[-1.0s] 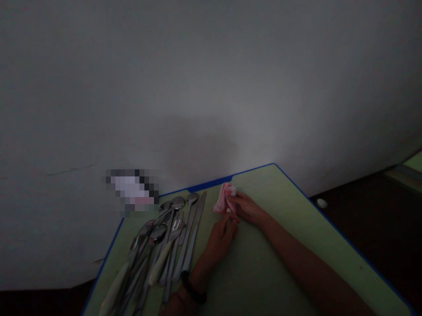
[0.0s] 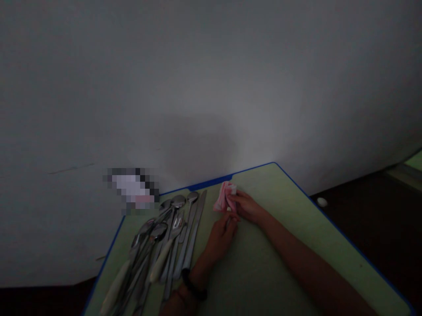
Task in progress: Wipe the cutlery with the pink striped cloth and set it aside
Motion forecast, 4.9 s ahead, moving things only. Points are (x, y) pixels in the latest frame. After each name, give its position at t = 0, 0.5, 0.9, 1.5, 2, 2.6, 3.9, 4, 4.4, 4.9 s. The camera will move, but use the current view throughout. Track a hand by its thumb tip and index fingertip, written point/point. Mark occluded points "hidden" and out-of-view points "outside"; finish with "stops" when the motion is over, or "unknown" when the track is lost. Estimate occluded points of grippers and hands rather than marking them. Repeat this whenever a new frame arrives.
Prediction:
pink striped cloth: (224, 197) (224, 197) (224, 196) (224, 196) (224, 196) (225, 196) (228, 196) (227, 195) (230, 189) (227, 197)
left hand: (236, 219)/(239, 223) (236, 219)/(239, 223) (236, 219)/(239, 223) (236, 219)/(239, 223) (236, 219)/(239, 223) (236, 219)/(240, 222) (239, 222)/(242, 223) (236, 221)/(239, 218) (233, 218)/(234, 214) (239, 222)/(239, 231)
right hand: (228, 197)/(226, 195) (228, 196)/(227, 195) (228, 197)/(227, 196) (228, 197)/(227, 195) (228, 197)/(226, 195) (228, 197)/(227, 195) (229, 195)/(228, 194) (230, 191)/(228, 190) (237, 183)/(231, 187) (228, 194)/(225, 194)

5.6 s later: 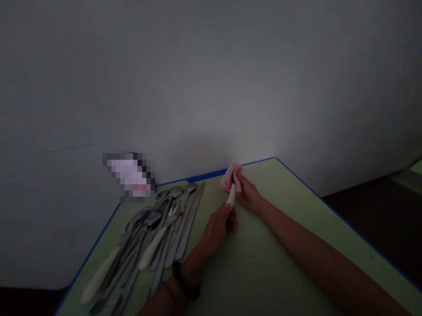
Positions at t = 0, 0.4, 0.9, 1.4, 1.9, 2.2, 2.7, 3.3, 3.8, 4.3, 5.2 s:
pink striped cloth: (231, 177) (230, 180) (226, 183) stops
left hand: (228, 204)/(236, 216) (230, 204)/(238, 218) (226, 203)/(233, 216) (230, 205)/(234, 225) (233, 205)/(237, 223) (233, 206)/(237, 224) (234, 207)/(236, 226) (235, 207)/(236, 229) stops
right hand: (236, 171)/(231, 172) (233, 173)/(228, 176) (231, 180)/(229, 181) (231, 182)/(229, 182) (230, 182)/(228, 183) stops

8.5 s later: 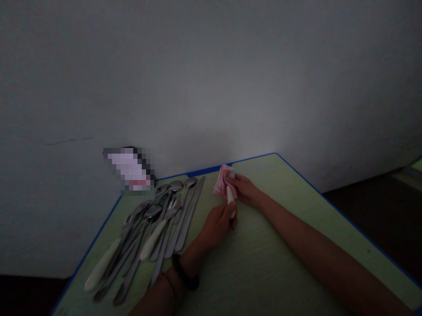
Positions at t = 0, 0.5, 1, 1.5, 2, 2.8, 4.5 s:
left hand: (235, 202)/(235, 224) (234, 205)/(238, 226) (231, 201)/(237, 218) (226, 201)/(225, 190) (231, 201)/(226, 189) (232, 204)/(226, 185) unknown
right hand: (225, 179)/(225, 180) (229, 185)/(228, 179) (231, 175)/(228, 175) (234, 175)/(228, 175) (233, 174)/(227, 175) (226, 178)/(225, 179) (233, 171)/(231, 171)

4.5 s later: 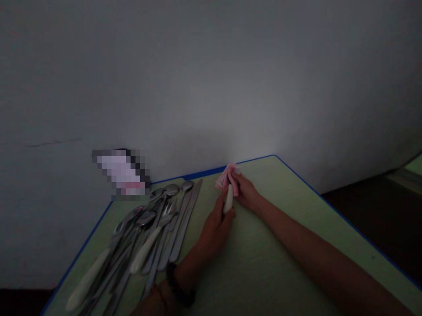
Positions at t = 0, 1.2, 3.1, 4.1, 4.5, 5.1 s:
right hand: (232, 174)/(230, 174) (225, 183)/(225, 182) (228, 176)/(227, 180) stops

